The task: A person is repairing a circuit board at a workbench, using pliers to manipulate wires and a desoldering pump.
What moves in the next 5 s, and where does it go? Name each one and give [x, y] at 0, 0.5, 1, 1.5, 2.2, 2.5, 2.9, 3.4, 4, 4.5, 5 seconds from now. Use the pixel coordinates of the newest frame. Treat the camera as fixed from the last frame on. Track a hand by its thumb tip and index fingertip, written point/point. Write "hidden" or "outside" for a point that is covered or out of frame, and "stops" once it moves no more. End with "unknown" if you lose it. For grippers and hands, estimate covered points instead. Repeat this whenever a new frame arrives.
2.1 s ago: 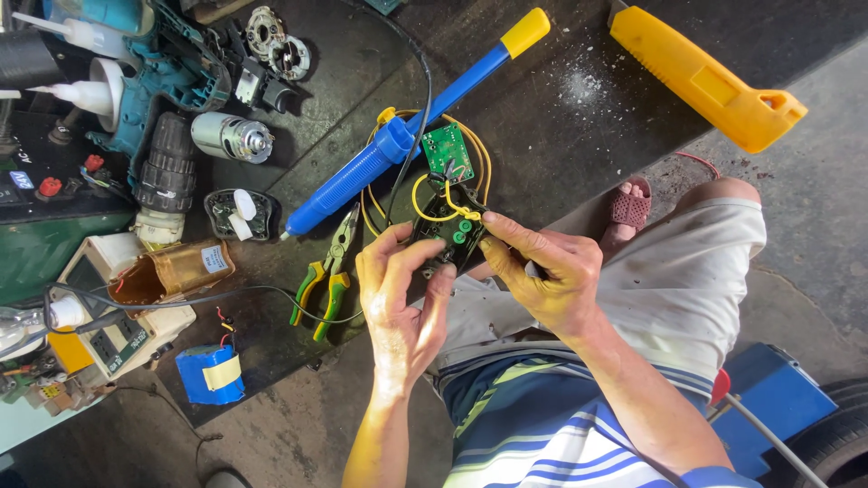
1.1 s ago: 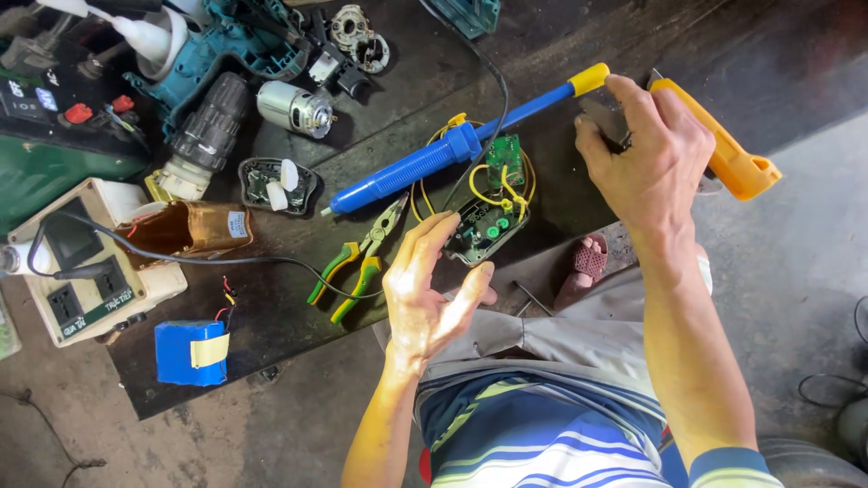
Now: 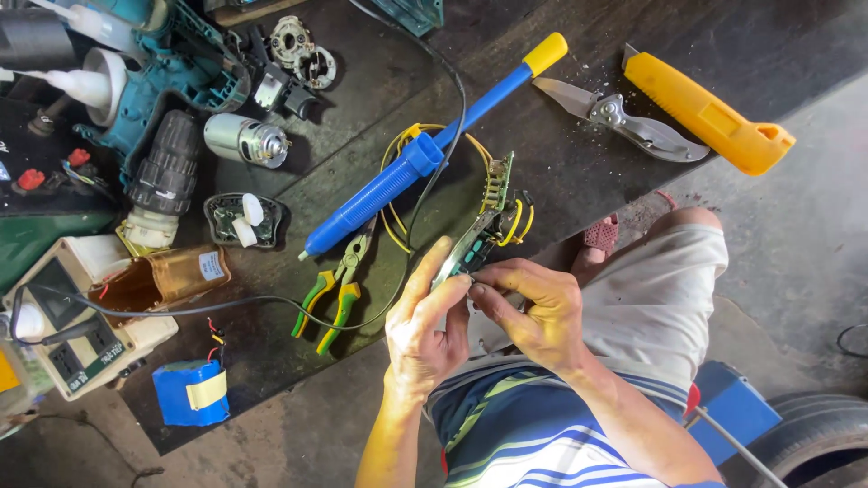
black plastic housing with yellow wires: [469, 249] [476, 253] [475, 263] [480, 262] [490, 265] [488, 265] [487, 264] [485, 263] [474, 249] [473, 252] [468, 255]
small green circuit board: [498, 183] [509, 186] [522, 199] [526, 199] [537, 203] [537, 202] [539, 202] [539, 200] [526, 185] [522, 175] [514, 180]
left hand: [462, 289]/[468, 282] [464, 287]/[439, 257] [469, 282]/[454, 258] [470, 279]/[457, 259] [479, 288]/[471, 265] [478, 284]/[471, 264] [478, 282]/[472, 262] [480, 283]/[473, 260] [459, 281]/[443, 244] [469, 282]/[465, 268] [478, 296]/[425, 251]
right hand: [474, 286]/[471, 284] [487, 274]/[485, 280] [489, 280]/[488, 277] [488, 280]/[489, 270] [492, 280]/[492, 286] [490, 283]/[489, 288] [490, 279]/[491, 286] [487, 278]/[489, 286] [488, 279]/[484, 276] [494, 280]/[498, 270] [500, 273]/[514, 237]

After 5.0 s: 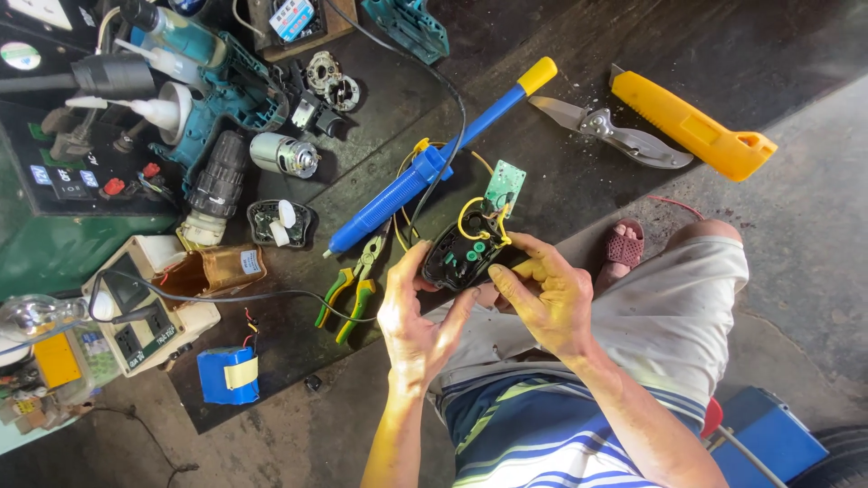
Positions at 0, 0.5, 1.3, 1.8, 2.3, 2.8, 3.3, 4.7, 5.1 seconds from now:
black plastic housing with yellow wires: [464, 252] [460, 253] [451, 260] [444, 277] [437, 256] [449, 254] [465, 263] [518, 240] [531, 242]
small green circuit board: [505, 186] [496, 188] [493, 203] [540, 227] [546, 228] [547, 225] [552, 222] [561, 217] [568, 217]
left hand: [472, 289]/[423, 246] [466, 284]/[417, 247] [459, 293]/[414, 254] [459, 305]/[415, 266] [439, 284]/[403, 244] [455, 288]/[426, 259] [479, 246]/[486, 239] [532, 261]/[543, 255] [547, 247]/[542, 229]
right hand: [495, 270]/[508, 237] [495, 271]/[505, 240] [511, 217]/[486, 176] [546, 235]/[551, 228] [555, 246]/[564, 231] [558, 240]/[560, 230] [565, 236]/[565, 225] [588, 226]/[565, 218] [595, 226]/[566, 217]

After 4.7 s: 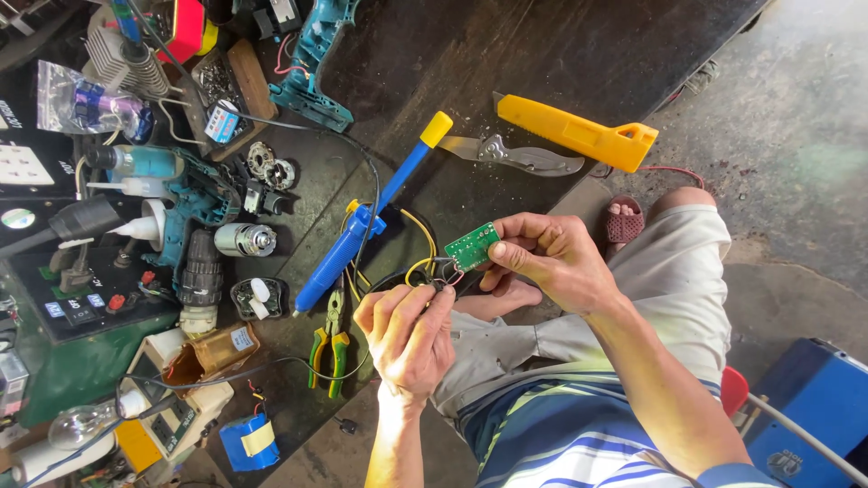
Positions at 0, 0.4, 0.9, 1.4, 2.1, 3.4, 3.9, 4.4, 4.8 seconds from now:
black plastic housing with yellow wires: [429, 281] [428, 286] [448, 293] stops
left hand: [441, 300]/[451, 291] [436, 290]/[427, 275] [455, 272]/[471, 273] [444, 264]/[453, 263] [446, 265]/[449, 252] [482, 287]/[472, 279] [476, 261]/[457, 235] [464, 257]/[455, 241] [463, 253]/[456, 239]

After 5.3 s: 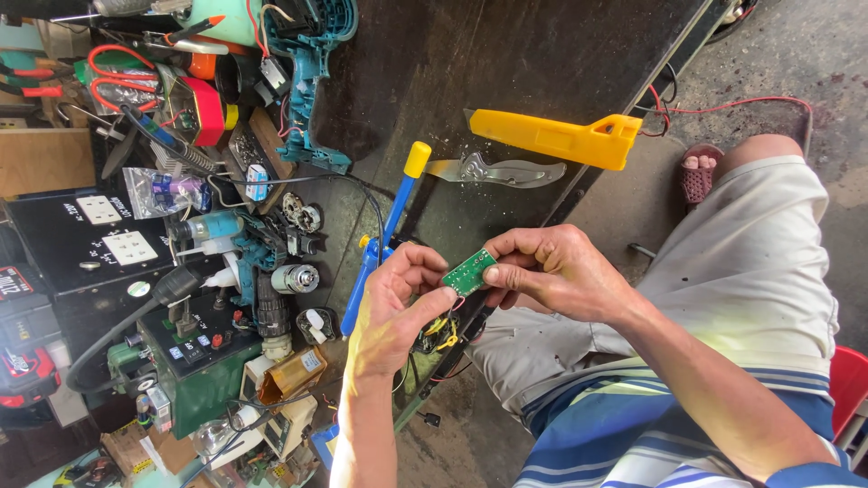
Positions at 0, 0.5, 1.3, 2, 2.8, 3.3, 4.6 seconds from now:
black plastic housing with yellow wires: [435, 332] [435, 332] [435, 332] [420, 321] [414, 333] [418, 327] [420, 327]
left hand: [458, 294]/[443, 269] [448, 286]/[442, 268] [428, 327]/[417, 304] [389, 328]/[392, 322] [395, 336]/[398, 328] [427, 349]/[407, 328] [434, 351]/[422, 347]

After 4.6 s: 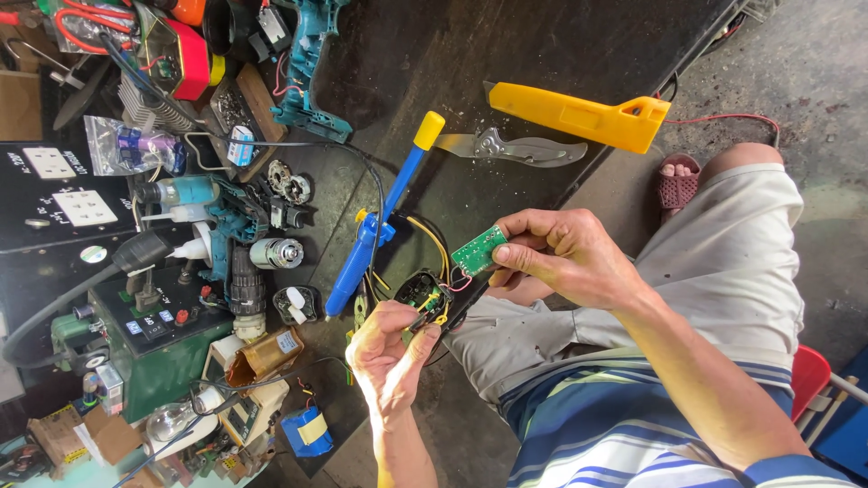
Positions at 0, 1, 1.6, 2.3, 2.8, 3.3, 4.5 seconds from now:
black plastic housing with yellow wires: [422, 304] [457, 300] [439, 294] [416, 307] [425, 296] stops
left hand: [435, 329]/[421, 325] [482, 274]/[466, 282] [454, 278]/[449, 285] [445, 306]/[426, 280] [410, 276]/[428, 275] [425, 257]/[439, 247] [442, 276]/[440, 270]

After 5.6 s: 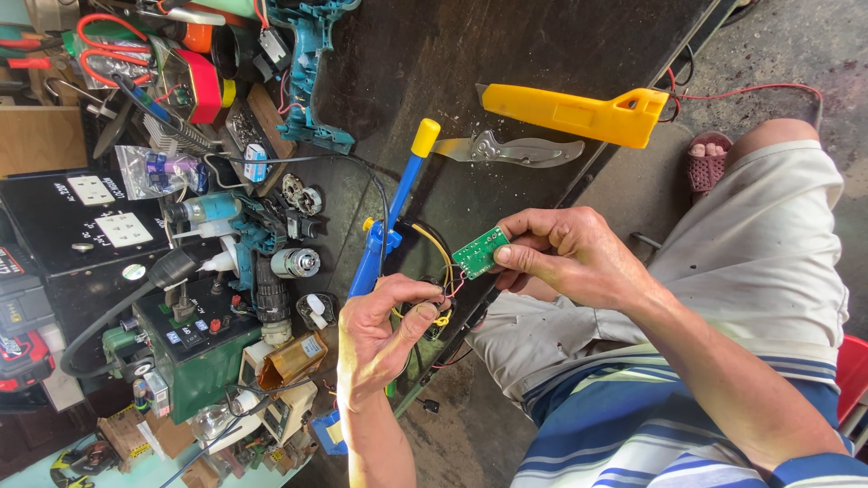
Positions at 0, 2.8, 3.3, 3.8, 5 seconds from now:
right hand: [496, 257]/[487, 250] [502, 256]/[494, 249] [501, 255]/[494, 247] [495, 262]/[490, 243] [485, 271]/[492, 220]

